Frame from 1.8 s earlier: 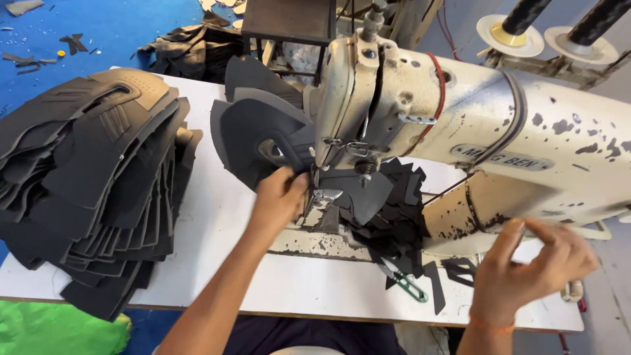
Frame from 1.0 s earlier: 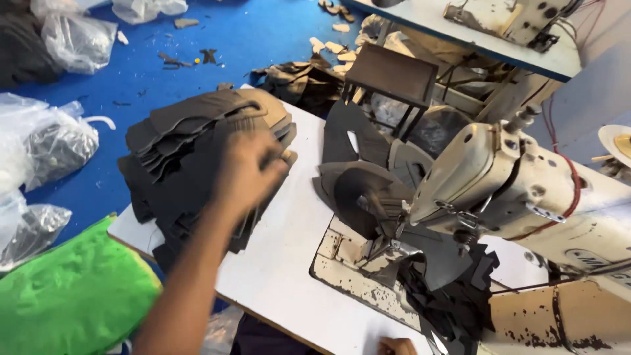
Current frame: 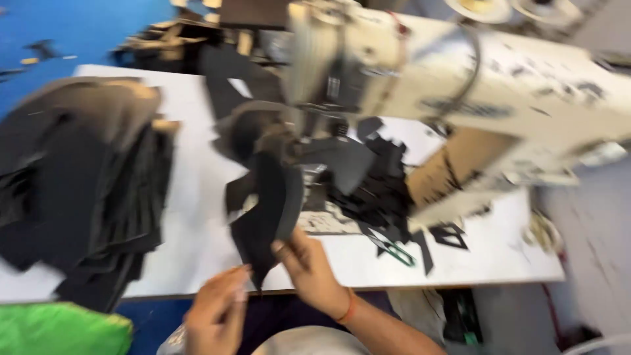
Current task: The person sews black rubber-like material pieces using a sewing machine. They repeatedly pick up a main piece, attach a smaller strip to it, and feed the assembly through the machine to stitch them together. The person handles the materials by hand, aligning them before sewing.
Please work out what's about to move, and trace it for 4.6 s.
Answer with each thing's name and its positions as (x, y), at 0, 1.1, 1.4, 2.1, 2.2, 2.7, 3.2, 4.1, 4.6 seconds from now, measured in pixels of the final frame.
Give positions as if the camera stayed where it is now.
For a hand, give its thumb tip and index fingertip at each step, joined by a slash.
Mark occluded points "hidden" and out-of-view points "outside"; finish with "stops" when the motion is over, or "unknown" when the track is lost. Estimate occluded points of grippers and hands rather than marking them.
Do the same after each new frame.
black shoe upper piece: (270, 209) (302, 253) (310, 246) (328, 244) (328, 244) (327, 245) (322, 245) (329, 252) (337, 255)
small black strip: hidden (373, 258) (299, 279) (313, 255) (314, 254) (309, 268) (310, 270) (313, 281) (322, 286)
left hand: (239, 288)/(244, 271) (287, 271)/(286, 264) (295, 265)/(303, 256) (304, 258)/(302, 236) (306, 257)/(305, 238) (304, 267)/(304, 241) (305, 268)/(312, 251) (315, 262)/(320, 258) (317, 268)/(323, 266)
right hand: (277, 244)/(273, 235) (389, 235)/(386, 235) (313, 272)/(306, 263) (326, 258)/(324, 240) (324, 265)/(327, 242) (329, 257)/(331, 249) (326, 266)/(331, 252) (338, 252)/(334, 244) (347, 261)/(342, 251)

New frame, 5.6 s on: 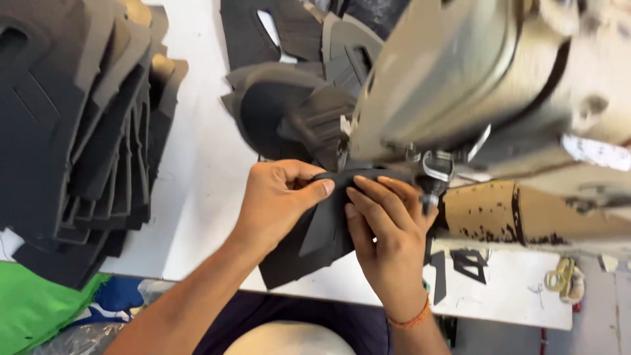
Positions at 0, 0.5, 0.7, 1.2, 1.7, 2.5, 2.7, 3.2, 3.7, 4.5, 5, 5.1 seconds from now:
black shoe upper piece: (293, 120) (293, 120) (293, 120) (293, 120) (293, 120) (321, 78) (335, 72) stops
black shoe upper piece: (333, 225) (341, 211) (342, 211) (349, 200) (351, 200) (345, 208) (343, 206) (345, 193) (344, 194) (336, 181) (322, 178) (322, 177)
small black strip: (323, 219) (327, 210) (327, 210) (325, 201) (326, 201) (327, 203) (327, 201) (329, 190) (328, 190) (329, 158) (330, 143) (331, 141)
left hand: (328, 182)/(331, 183) (333, 173)/(331, 172) (333, 174)/(331, 171) (332, 175)/(329, 174) (333, 177)/(330, 170) (334, 178)/(330, 173) (335, 177)/(329, 174) (334, 167)/(332, 163) (334, 179)/(327, 174) (334, 174)/(334, 145) (335, 161)/(338, 142) (337, 165)/(338, 146)
right hand: (349, 207)/(350, 192) (354, 205)/(348, 178) (356, 207)/(348, 177) (483, 223)/(528, 206) (447, 193)/(451, 183) (435, 145)/(440, 142) (366, 225)/(371, 206) (336, 210)/(361, 182) (342, 206)/(362, 175) (351, 191)/(364, 158) (351, 180)/(357, 160) (353, 180)/(358, 161)

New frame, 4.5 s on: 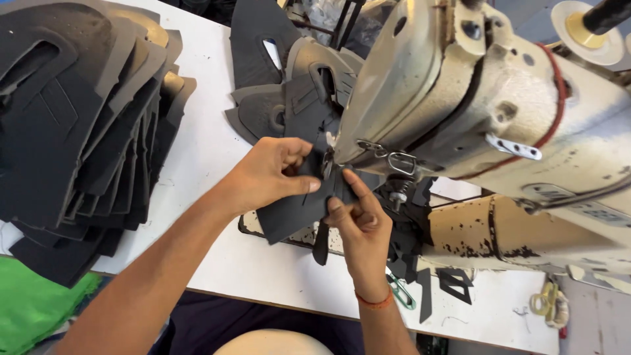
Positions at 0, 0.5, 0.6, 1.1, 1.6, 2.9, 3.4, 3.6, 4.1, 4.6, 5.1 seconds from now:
black shoe upper piece: (320, 193) (308, 188) (308, 188) (319, 181) (318, 166) (301, 231) (304, 216) (300, 224) (301, 213) (305, 192) (283, 180)
small black strip: (314, 172) (316, 158) (317, 157) hidden hidden hidden hidden hidden hidden hidden hidden
left hand: (318, 186)/(319, 160) (320, 174)/(323, 159) (321, 178)/(323, 162) (319, 181)/(304, 170) (320, 165)/(309, 153) (305, 185)/(287, 174) (320, 185)/(318, 182) (318, 179)/(319, 179) (308, 183)/(302, 170) (314, 165)/(309, 152) (319, 229)/(317, 222)
right hand: (333, 203)/(346, 174) (335, 193)/(340, 176) (336, 193)/(342, 176) (334, 229)/(345, 197) (325, 212)/(340, 183) (330, 230)/(340, 201) (324, 226)/(337, 194) (327, 225)/(336, 196) (331, 219)/(327, 211) (334, 210)/(332, 202) (330, 203)/(332, 195)

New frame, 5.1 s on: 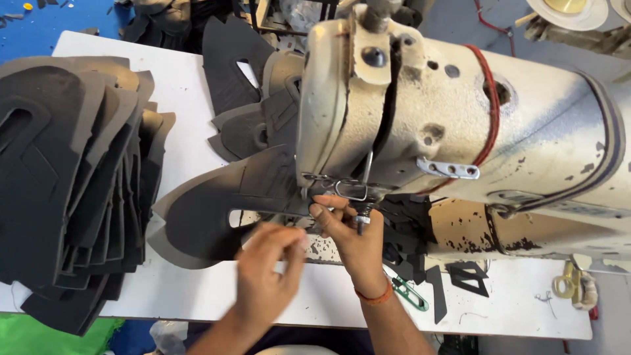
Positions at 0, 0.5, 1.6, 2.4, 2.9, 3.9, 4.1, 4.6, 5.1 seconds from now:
black shoe upper piece: (246, 197) (247, 175) (244, 170) (264, 150) (271, 160) stops
black shoe upper piece: (35, 158) (35, 158) (35, 158) (35, 158) (7, 170) (302, 301) (276, 289) (318, 305) (317, 326)
small black strip: hidden hidden hidden hidden hidden hidden hidden (451, 332) (314, 347)
left hand: (302, 240)/(300, 232) (296, 189)/(295, 204) (303, 170)/(306, 174) (260, 153)/(256, 133) (119, 150)/(36, 115) (258, 337)/(259, 319) (249, 333)/(253, 316) (290, 335)/(285, 319) (301, 338)/(308, 312)
right hand: (316, 209)/(319, 200) (314, 220)/(316, 206) (508, 256)/(565, 269) (339, 253)/(339, 221) (350, 273)/(352, 266) (333, 346)/(329, 318) (420, 263)/(426, 248) (434, 301)/(440, 300) outside/(327, 353)

